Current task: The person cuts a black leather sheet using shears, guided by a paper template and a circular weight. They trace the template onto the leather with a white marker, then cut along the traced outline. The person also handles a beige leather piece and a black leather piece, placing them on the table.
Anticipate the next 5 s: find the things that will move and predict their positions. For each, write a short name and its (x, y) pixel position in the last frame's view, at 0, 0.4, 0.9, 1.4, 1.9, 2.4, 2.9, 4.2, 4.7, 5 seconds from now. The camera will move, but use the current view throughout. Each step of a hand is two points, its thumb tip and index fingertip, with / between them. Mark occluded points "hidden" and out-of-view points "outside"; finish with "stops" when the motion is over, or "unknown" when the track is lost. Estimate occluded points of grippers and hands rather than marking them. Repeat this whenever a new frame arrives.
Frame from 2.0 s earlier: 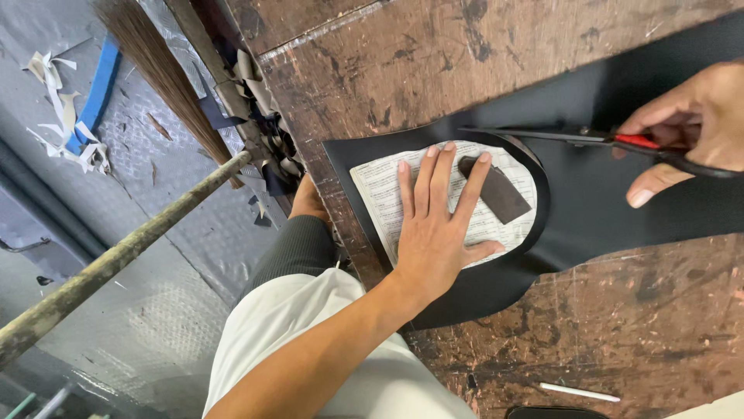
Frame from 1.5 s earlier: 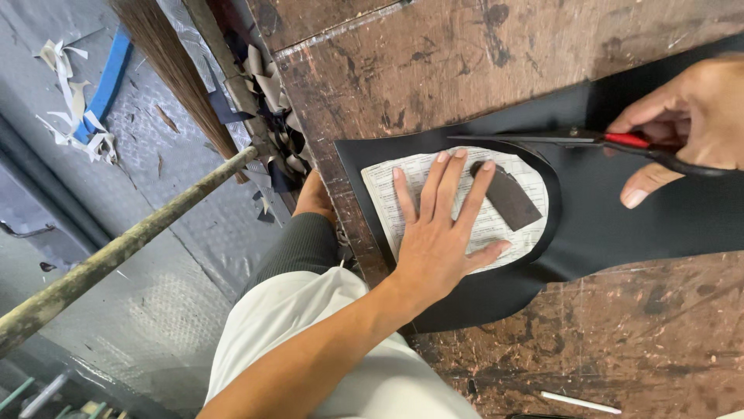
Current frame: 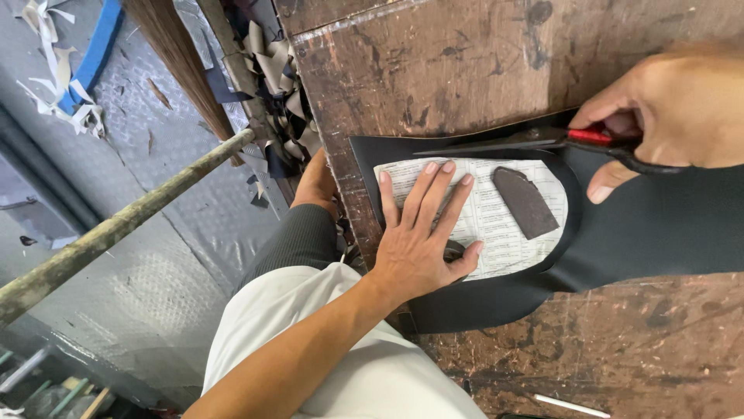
shears with red and black handles: (552, 142) (525, 147) (501, 148) (469, 147) (576, 140) (565, 345) (556, 315) (557, 299) (554, 226) (648, 286)
curved black leather offcut: hidden hidden hidden hidden hidden (499, 286) (491, 276) (482, 286) stops
thin black leather scrap strip: hidden hidden hidden hidden (392, 132) (392, 132) (392, 132) (432, 121) (462, 151) (219, 41)
left hand: (478, 243)/(466, 180) (476, 243)/(465, 182) (476, 244)/(465, 184) (474, 243)/(462, 185) (468, 238)/(455, 177) (446, 310)/(483, 284) (439, 282)/(453, 280) (400, 112)/(400, 107) (393, 135)/(388, 130) (190, 56)/(178, 42)
right hand: (612, 195)/(594, 128) (582, 202)/(571, 144) (564, 187)/(543, 148) (539, 172)/(501, 139) (548, 229)/(554, 180) (536, 372)/(542, 345) (524, 340)/(534, 303) (523, 320)/(527, 292) (506, 240)/(509, 217) (576, 274)/(608, 274)

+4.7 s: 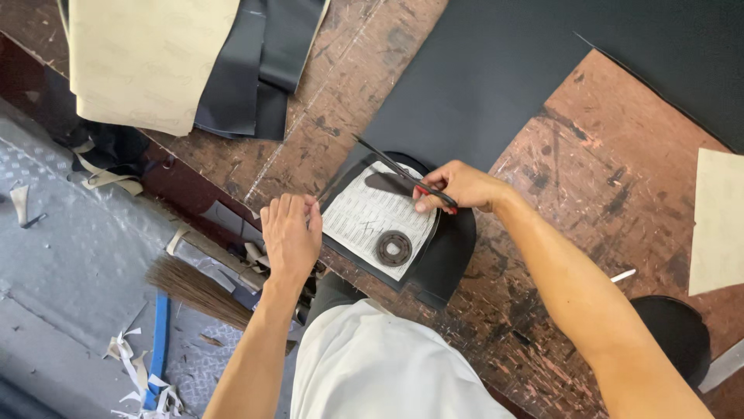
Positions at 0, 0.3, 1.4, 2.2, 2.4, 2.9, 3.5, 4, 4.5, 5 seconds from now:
shears with red and black handles: (409, 179) (518, 171) (572, 179) stops
printed paper template: (379, 219) (379, 219) (379, 219) (379, 219) (381, 214) (462, 131) (507, 113) stops
round metal bearing weight: (393, 248) (393, 248) (392, 248) (522, 276) stops
flat dark metal weight: (389, 184) (389, 184) (400, 184) (474, 249) stops
arch-shaped black leather piece with beige back: (377, 222) (377, 222) (377, 222) (377, 222) (377, 218) (384, 218) (378, 225) (386, 240) (369, 233) (372, 230)
curved black leather offcut: (448, 256) (448, 256) (448, 256) (558, 263) stops
thin black leather scrap strip: (339, 184) (220, 240) hidden hidden hidden hidden hidden hidden hidden hidden
left hand: (316, 208)/(311, 207) (210, 260)/(202, 259) (386, 196)/(393, 168) (442, 276)/(442, 252) (404, 290)/(403, 251) (397, 313)/(388, 266) (358, 262)/(345, 250) (368, 300)/(381, 281) (332, 233)/(326, 232) (331, 225)/(324, 227)
right hand: (417, 211)/(418, 203) (499, 203)/(522, 189) (394, 271)/(399, 234) (496, 269)/(517, 249) (444, 228)/(455, 204) (516, 148)/(521, 147) (404, 265)/(410, 236) (412, 268)/(416, 240) (385, 273)/(390, 237) (384, 267)/(390, 229)

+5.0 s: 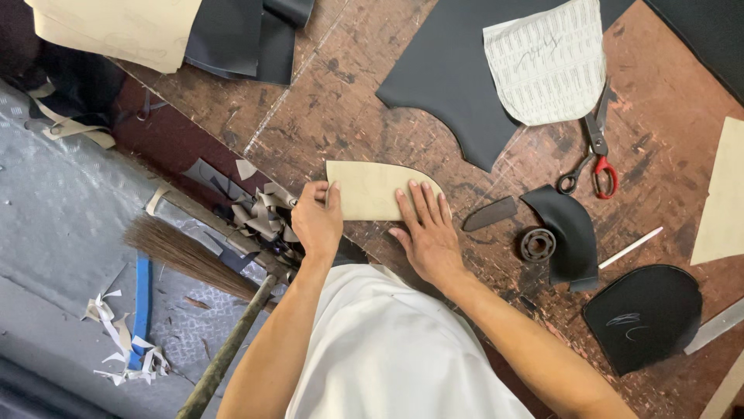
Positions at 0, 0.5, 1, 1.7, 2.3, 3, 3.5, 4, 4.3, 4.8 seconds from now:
shears with red and black handles: (598, 142) (598, 142) (598, 142) (598, 142) (599, 146) (611, 169) (597, 216) (415, 264) (409, 262) (408, 272)
left hand: (336, 185)/(327, 188) (333, 185)/(324, 189) (425, 206)/(427, 188) (429, 215)/(421, 188) (428, 217)/(419, 190) (433, 220)/(426, 189) (431, 219)/(422, 188) (432, 216)/(422, 185) stops
right hand: (392, 231)/(400, 191) (390, 233)/(398, 191) (395, 234)/(399, 200) (550, 188)/(581, 169) (561, 184)/(605, 153) (605, 211)/(633, 169) (577, 258)/(586, 226) (377, 277)/(392, 283) (371, 269)/(384, 281) (371, 284)/(379, 288)

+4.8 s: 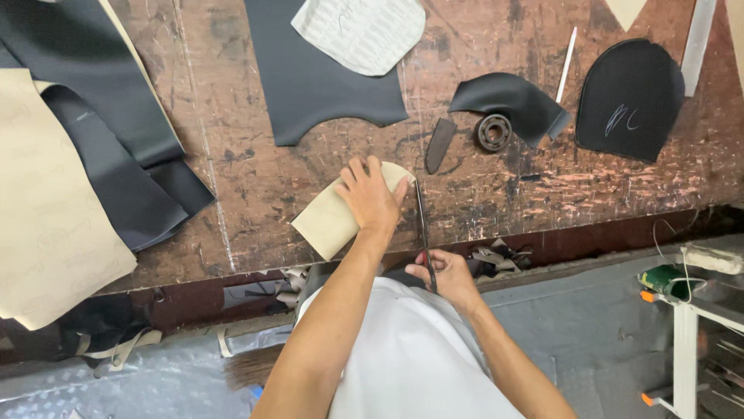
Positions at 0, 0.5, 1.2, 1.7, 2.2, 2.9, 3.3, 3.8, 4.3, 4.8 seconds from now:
shears with red and black handles: (424, 239) (426, 237) (427, 237) (488, 252) (508, 202) (514, 191) stops
arch-shaped black leather piece with beige back: (348, 208) (348, 208) (348, 207) (357, 182) (364, 165) (347, 157) (354, 163) (365, 164) stops
white marker pen: (566, 65) (566, 65) (566, 65) (566, 65) (566, 65) (577, 47) (447, 164) (391, 221) (388, 213) (398, 207)
left hand: (405, 181)/(376, 163) (408, 179)/(377, 162) (407, 185)/(378, 163) (320, 151)/(329, 142) (319, 141)/(313, 110) (367, 209)/(343, 181) (353, 218)/(348, 190) (348, 219)/(355, 177) stops
right hand: (409, 269)/(417, 267) (412, 267)/(421, 263) (413, 267)/(424, 267) (465, 244)/(478, 247) (488, 224)/(503, 227) (561, 46)/(557, 20) (412, 174)/(408, 169) (378, 218)/(375, 214) (381, 216)/(376, 210) (390, 210)/(387, 205)

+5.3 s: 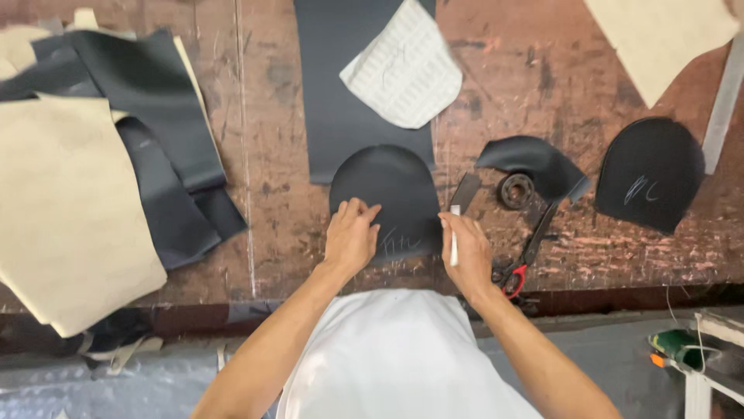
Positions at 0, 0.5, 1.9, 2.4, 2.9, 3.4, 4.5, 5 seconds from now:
printed paper template: (403, 69) (351, 25) (237, 44) (237, 44) (237, 44) (237, 44) (229, 30) (252, 95)
round metal bearing weight: (515, 191) (515, 191) (515, 191) (515, 191) (515, 191) (519, 194) (366, 60) (366, 60)
flat dark metal weight: (465, 192) (465, 192) (465, 192) (465, 192) (465, 192) (465, 192) (451, 211) (445, 178)
arch-shaped black leather piece with beige back: (386, 203) (384, 211) (385, 62) (368, 97) stops
white marker pen: (455, 235) (449, 236) (447, 96) (405, 183) (508, 202) (530, 209) (471, 217) (461, 186)
left hand: (377, 227)/(383, 202) (391, 108)/(392, 67) (341, 103)/(332, 52) (318, 130)/(300, 98) (317, 131)/(298, 105) (318, 134)/(301, 105) (307, 98)/(280, 72) (294, 158)/(287, 154)
right hand: (441, 226)/(441, 216) (423, 228)/(437, 206) (429, 97)/(433, 70) (389, 186)/(394, 156) (482, 195)/(507, 178) (498, 203)/(534, 181) (447, 218)/(470, 189) (443, 195)/(450, 163)

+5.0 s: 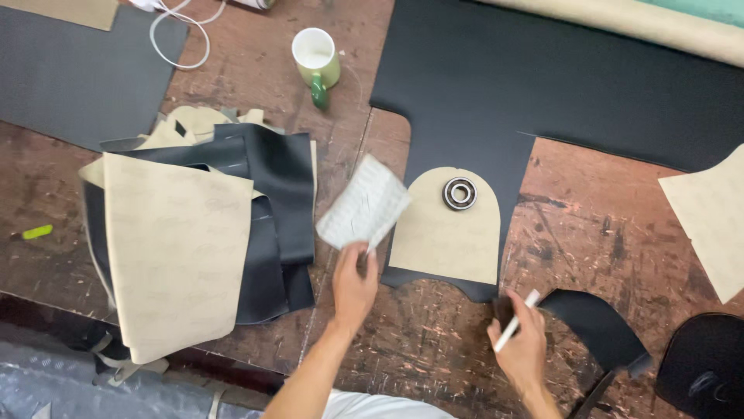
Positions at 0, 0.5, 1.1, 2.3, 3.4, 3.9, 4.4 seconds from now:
printed paper template: (364, 206) (340, 276) (651, 418) outside hidden hidden hidden
flat dark metal weight: (503, 311) (456, 249) (459, 255) stops
white marker pen: (516, 321) (458, 277) outside outside outside outside (697, 389)
left hand: (371, 253)/(365, 247) (344, 317)/(335, 303) outside outside outside unknown
right hand: (495, 323)/(509, 294) (440, 281)/(444, 257) outside/(619, 406) outside outside outside (686, 404)/(678, 391)

